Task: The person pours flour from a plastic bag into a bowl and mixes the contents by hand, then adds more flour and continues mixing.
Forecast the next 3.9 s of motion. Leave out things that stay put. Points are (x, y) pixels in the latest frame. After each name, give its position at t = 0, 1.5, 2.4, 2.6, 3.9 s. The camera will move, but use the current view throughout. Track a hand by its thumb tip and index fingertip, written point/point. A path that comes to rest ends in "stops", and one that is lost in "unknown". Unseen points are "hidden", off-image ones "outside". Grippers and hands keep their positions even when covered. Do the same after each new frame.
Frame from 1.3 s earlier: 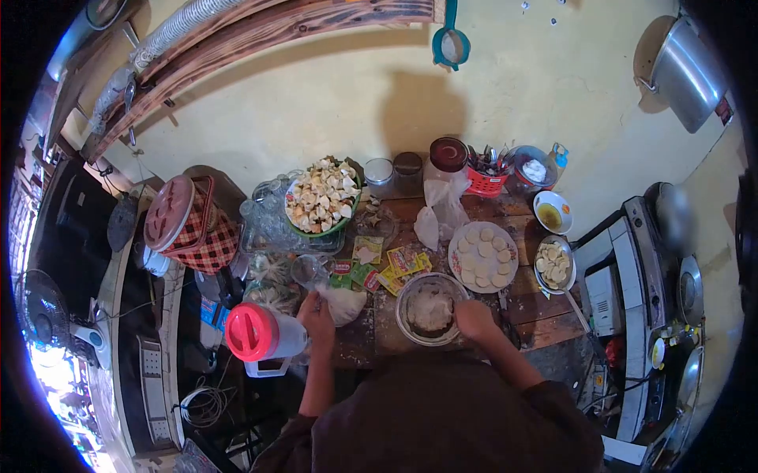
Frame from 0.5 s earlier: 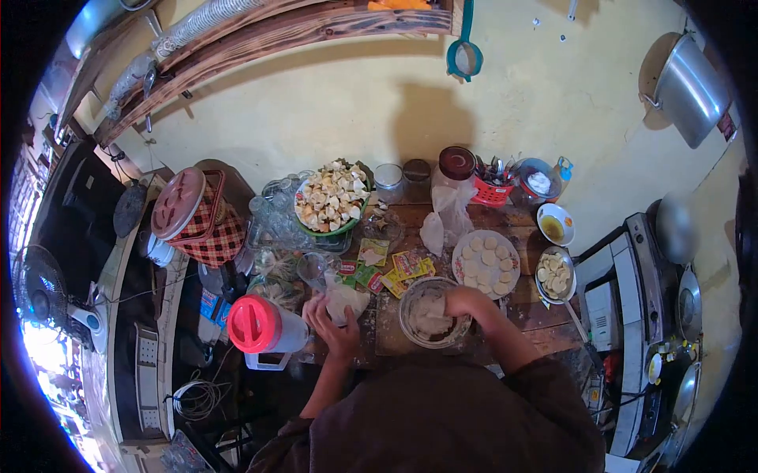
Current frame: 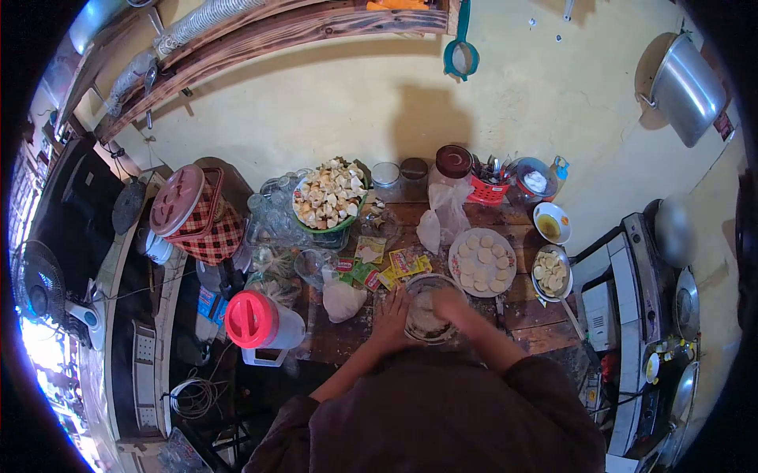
metal spoon: (431, 310) (439, 323) (434, 303) (423, 305) (447, 307)
right hand: (436, 306)/(439, 304) (445, 326)/(450, 322) (437, 316)/(441, 315) (422, 324)/(426, 324) (456, 299)/(458, 299)

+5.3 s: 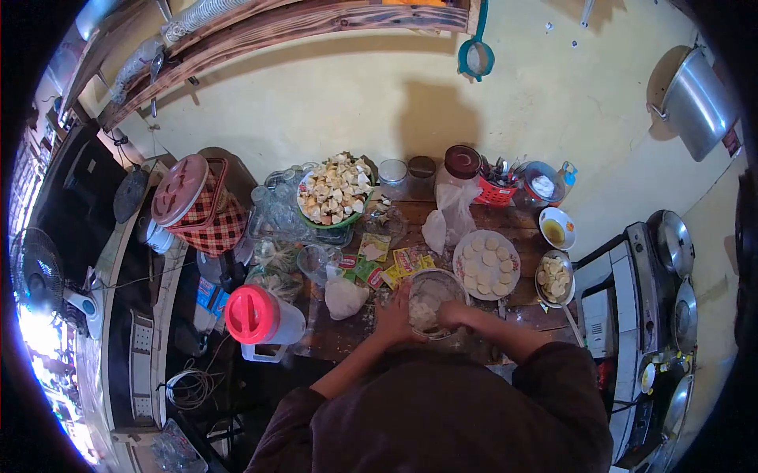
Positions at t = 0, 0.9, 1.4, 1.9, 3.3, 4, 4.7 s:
metal spoon: (434, 322) (433, 315) (450, 284) (424, 289) (443, 316) (448, 291) (442, 288)
right hand: (445, 326)/(447, 322) (441, 327)/(445, 329) (461, 294)/(462, 295) (434, 301)/(433, 298) (454, 317)/(446, 313) (450, 296)/(446, 291) (448, 297)/(445, 294)

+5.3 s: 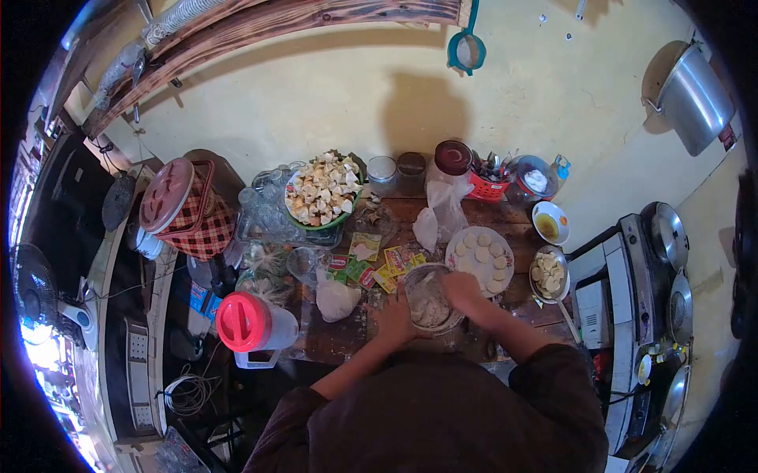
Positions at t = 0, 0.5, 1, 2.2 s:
metal spoon: (443, 296) (447, 307) (442, 315) (443, 316)
right hand: (446, 288)/(449, 287) (453, 299)/(453, 297) (449, 316)/(453, 312) (453, 313)/(456, 314)

